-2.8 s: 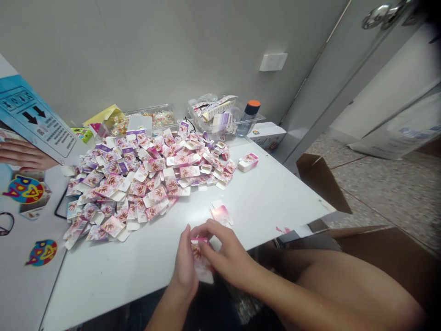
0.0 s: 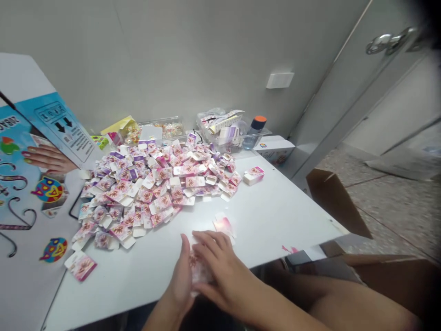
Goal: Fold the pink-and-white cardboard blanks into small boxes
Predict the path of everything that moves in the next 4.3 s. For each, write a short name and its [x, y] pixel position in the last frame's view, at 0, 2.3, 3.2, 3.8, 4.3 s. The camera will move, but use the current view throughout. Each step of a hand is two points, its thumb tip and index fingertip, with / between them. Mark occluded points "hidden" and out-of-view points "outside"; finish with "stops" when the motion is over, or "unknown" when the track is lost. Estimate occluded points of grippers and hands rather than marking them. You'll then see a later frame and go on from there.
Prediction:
pink-and-white box blank: [198, 268] [190, 277] hidden hidden hidden
pink-and-white box blank: [223, 226] [223, 226] [218, 233] [196, 276] [196, 266]
left hand: [187, 233]/[216, 237] [171, 236]/[194, 244] [178, 236]/[194, 246] [184, 232]/[203, 249] [196, 248]/[192, 252]
right hand: [198, 286]/[191, 252] [197, 250]/[204, 257] [225, 241]/[221, 248] [194, 283]/[190, 259] [199, 264]/[193, 260]

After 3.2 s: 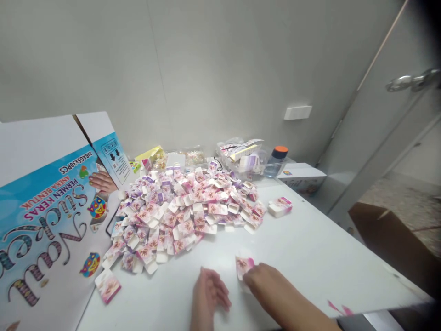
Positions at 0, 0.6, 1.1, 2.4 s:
pink-and-white box blank: [245, 269] [224, 316] [225, 303] [173, 224]
left hand: [203, 265]/[218, 280] [211, 261]/[231, 285] [224, 282]/[220, 286] [185, 222]/[171, 215]
right hand: [254, 281]/[249, 289] [223, 326]/[218, 295] [227, 302]/[221, 295] [227, 327]/[227, 278]

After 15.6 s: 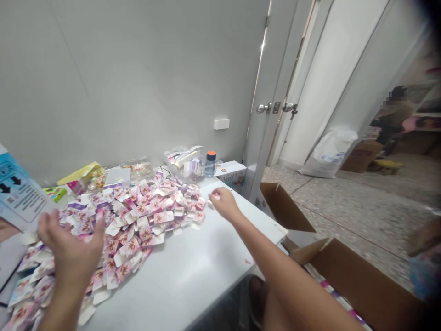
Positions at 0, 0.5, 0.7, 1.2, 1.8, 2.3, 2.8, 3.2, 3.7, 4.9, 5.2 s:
stack of pink-and-white cardboard blanks: [214, 198] [215, 201] [217, 203] outside outside outside outside outside outside [167, 309] [187, 283]
right hand: [208, 196]/[210, 195] [210, 202]/[212, 197] [210, 205]/[210, 199] outside outside [185, 321]/[180, 326] outside [165, 307]/[171, 328] [177, 318]/outside [173, 290]/[173, 275] [178, 276]/[181, 269]

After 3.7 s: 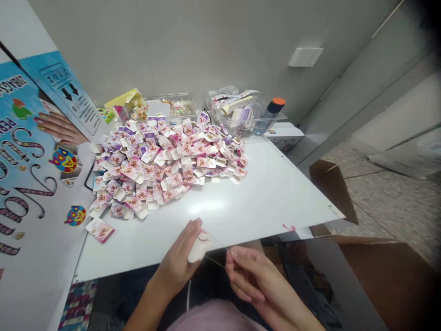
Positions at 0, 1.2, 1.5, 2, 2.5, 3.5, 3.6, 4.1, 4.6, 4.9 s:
stack of pink-and-white cardboard blanks: [198, 246] [205, 232] [227, 221] [210, 226] [202, 254] [282, 191] [283, 187] [280, 185] [286, 183] [281, 186]
left hand: [203, 257]/[203, 230] [195, 216]/[196, 215] [198, 217]/[197, 208] [220, 235]/[216, 216] [186, 248]/[198, 209] [201, 242]/[198, 226] [196, 245]/[193, 231] [170, 238]/[167, 228] stops
right hand: [230, 247]/[229, 265] [220, 223]/[214, 211] [225, 215]/[222, 209] [217, 247]/[219, 223] [206, 300]/[219, 247] [282, 189]/[289, 186] [286, 187]/[292, 183] [275, 189]/[278, 178] [281, 186]/[285, 176] [274, 186]/[278, 178]

